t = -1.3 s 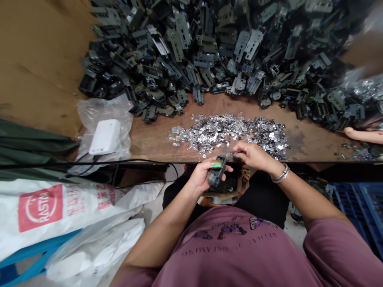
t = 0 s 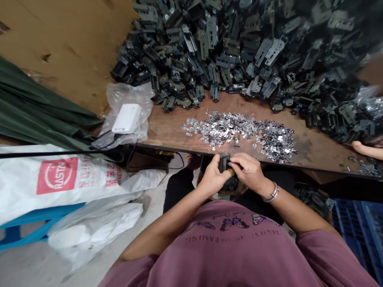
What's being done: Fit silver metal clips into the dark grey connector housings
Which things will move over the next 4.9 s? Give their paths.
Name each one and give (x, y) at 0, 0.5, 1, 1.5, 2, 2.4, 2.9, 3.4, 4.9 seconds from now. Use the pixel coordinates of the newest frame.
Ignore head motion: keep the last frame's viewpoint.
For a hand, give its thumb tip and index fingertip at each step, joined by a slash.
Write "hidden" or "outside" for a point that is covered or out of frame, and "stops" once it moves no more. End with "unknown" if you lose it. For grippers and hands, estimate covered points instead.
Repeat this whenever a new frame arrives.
dark grey connector housing: (224, 163) (221, 167) (206, 175) (206, 184) hidden hidden hidden hidden hidden
dark grey connector housing: (194, 97) (194, 97) (194, 97) (194, 97) (192, 98) (194, 131) (223, 158) (232, 164) (230, 167)
left hand: (233, 170)/(228, 163) (230, 172)/(223, 169) (201, 157)/(208, 165) (216, 168)/(212, 177) (226, 173)/(225, 173) (201, 148)/(189, 134) (235, 163)/(225, 160) (235, 169)/(234, 158) (240, 175)/(234, 164)
right hand: (231, 162)/(227, 164) (236, 166)/(230, 161) (237, 168)/(233, 166) (231, 134)/(227, 133) (195, 108)/(192, 97) (195, 139)/(196, 134) (257, 143)/(254, 141) (245, 159)/(245, 164) (244, 165)/(238, 161)

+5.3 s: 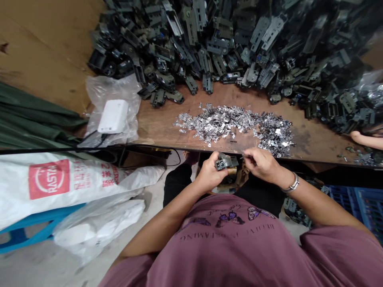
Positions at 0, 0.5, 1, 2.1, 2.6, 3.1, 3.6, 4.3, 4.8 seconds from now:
dark grey connector housing: (226, 163) (228, 168) (228, 170) (227, 170) (216, 163) (211, 168) (212, 163) (210, 165) (211, 168)
left hand: (234, 170)/(225, 163) (234, 175)/(232, 164) (236, 179)/(232, 166) (229, 184)/(229, 165) (215, 158)/(222, 158) (218, 161)/(218, 158) (224, 169)/(222, 159) (223, 170)/(218, 164) (222, 172)/(217, 166)
right hand: (247, 158)/(241, 157) (241, 167)/(235, 166) (242, 170)/(235, 168) (236, 164)/(232, 158) (237, 141)/(235, 142) (234, 143)/(238, 145) (222, 161)/(222, 162) (222, 164)/(217, 166) (224, 166)/(218, 166)

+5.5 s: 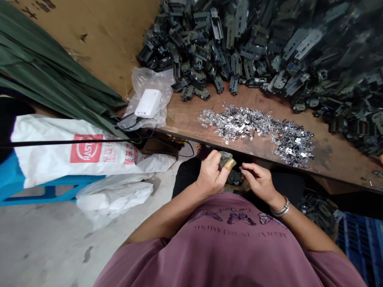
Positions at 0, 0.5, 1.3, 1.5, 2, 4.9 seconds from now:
dark grey connector housing: (225, 160) (217, 168) hidden hidden hidden hidden
dark grey connector housing: (277, 81) (277, 81) (277, 80) (275, 82) (240, 138) (211, 166)
left hand: (230, 162)/(227, 164) (214, 150)/(221, 156) (237, 161)/(234, 158) (242, 170)/(240, 171) (238, 150)/(237, 142) (238, 180)/(232, 165)
right hand: (243, 172)/(240, 167) (252, 167)/(250, 164) (273, 97)/(278, 83) (273, 88)/(275, 79) (249, 151)/(241, 141) (250, 173)/(242, 168)

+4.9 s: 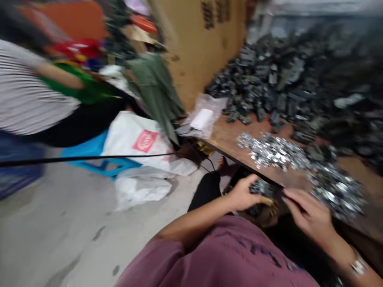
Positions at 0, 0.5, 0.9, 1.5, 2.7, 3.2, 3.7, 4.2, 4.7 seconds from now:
dark grey connector housing: (263, 189) (275, 194) (273, 198) (275, 196) (283, 197) (280, 196) (280, 199) hidden hidden
dark grey connector housing: (314, 153) (314, 153) (314, 153) (314, 153) (314, 153) (314, 153) (314, 153) (314, 153) (337, 162)
left hand: (284, 215)/(277, 197) (286, 208)/(278, 192) (280, 208)/(278, 195) (281, 198)/(282, 191) (289, 209)/(288, 198) (287, 208)/(282, 199) (290, 212)/(280, 203) unknown
right hand: (300, 213)/(295, 204) (299, 206)/(302, 196) (289, 201)/(283, 192) (302, 178)/(297, 174) (292, 199)/(289, 197) (290, 202)/(284, 199) (294, 210)/(290, 198) (293, 213)/(288, 208) (333, 178)/(337, 170)

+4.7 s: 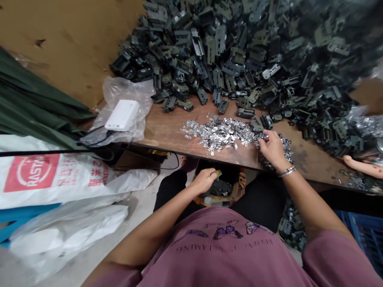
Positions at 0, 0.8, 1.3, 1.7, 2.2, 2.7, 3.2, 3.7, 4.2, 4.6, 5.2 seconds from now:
dark grey connector housing: (257, 126) (233, 167) (229, 169) (230, 175) (225, 180) (223, 177) (216, 177) (225, 172) (224, 175) (225, 178) (226, 180)
left hand: (219, 172)/(214, 180) (235, 174)/(230, 171) (235, 175)/(228, 170) (236, 182)/(232, 170) (232, 187)/(227, 174) (228, 178)/(228, 171) (224, 170)/(222, 169) (233, 179)/(230, 170) (232, 181)/(228, 172) (232, 184)/(226, 176) (230, 189)/(226, 181)
right hand: (259, 139)/(261, 132) (245, 159)/(241, 156) (252, 154)/(252, 157) (244, 173)/(241, 175) (237, 174)/(235, 171) (232, 172)/(228, 167) (240, 151)/(240, 153) (229, 171)/(229, 172) (230, 174)/(228, 175) (231, 176)/(228, 178) (233, 180)/(228, 182)

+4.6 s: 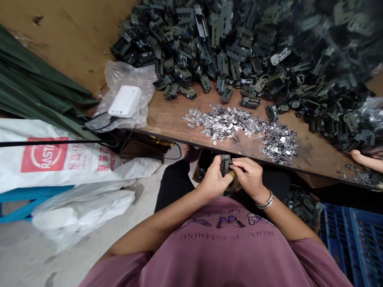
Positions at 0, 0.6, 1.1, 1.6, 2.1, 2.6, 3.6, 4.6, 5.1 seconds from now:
dark grey connector housing: (226, 165) (227, 167) (229, 168) (232, 168) (232, 170) (233, 176) (233, 172) (236, 175) (237, 181)
silver metal clip: hidden hidden hidden hidden (238, 169) (247, 168) (239, 172) (243, 176) hidden
left hand: (233, 173)/(228, 165) (231, 177)/(227, 170) (233, 177)/(229, 171) (233, 179)/(233, 175) (235, 182)/(234, 174) (241, 180)/(240, 169) (240, 181)/(234, 174) (239, 187)/(239, 175) (241, 195)/(241, 181)
right hand: (232, 165)/(229, 167) (234, 169)/(229, 170) (238, 171)/(232, 168) (241, 170)/(236, 169) (242, 174)/(236, 171) (246, 170)/(249, 167) (241, 175)/(238, 174) (245, 178)/(242, 178) (246, 185)/(244, 186)

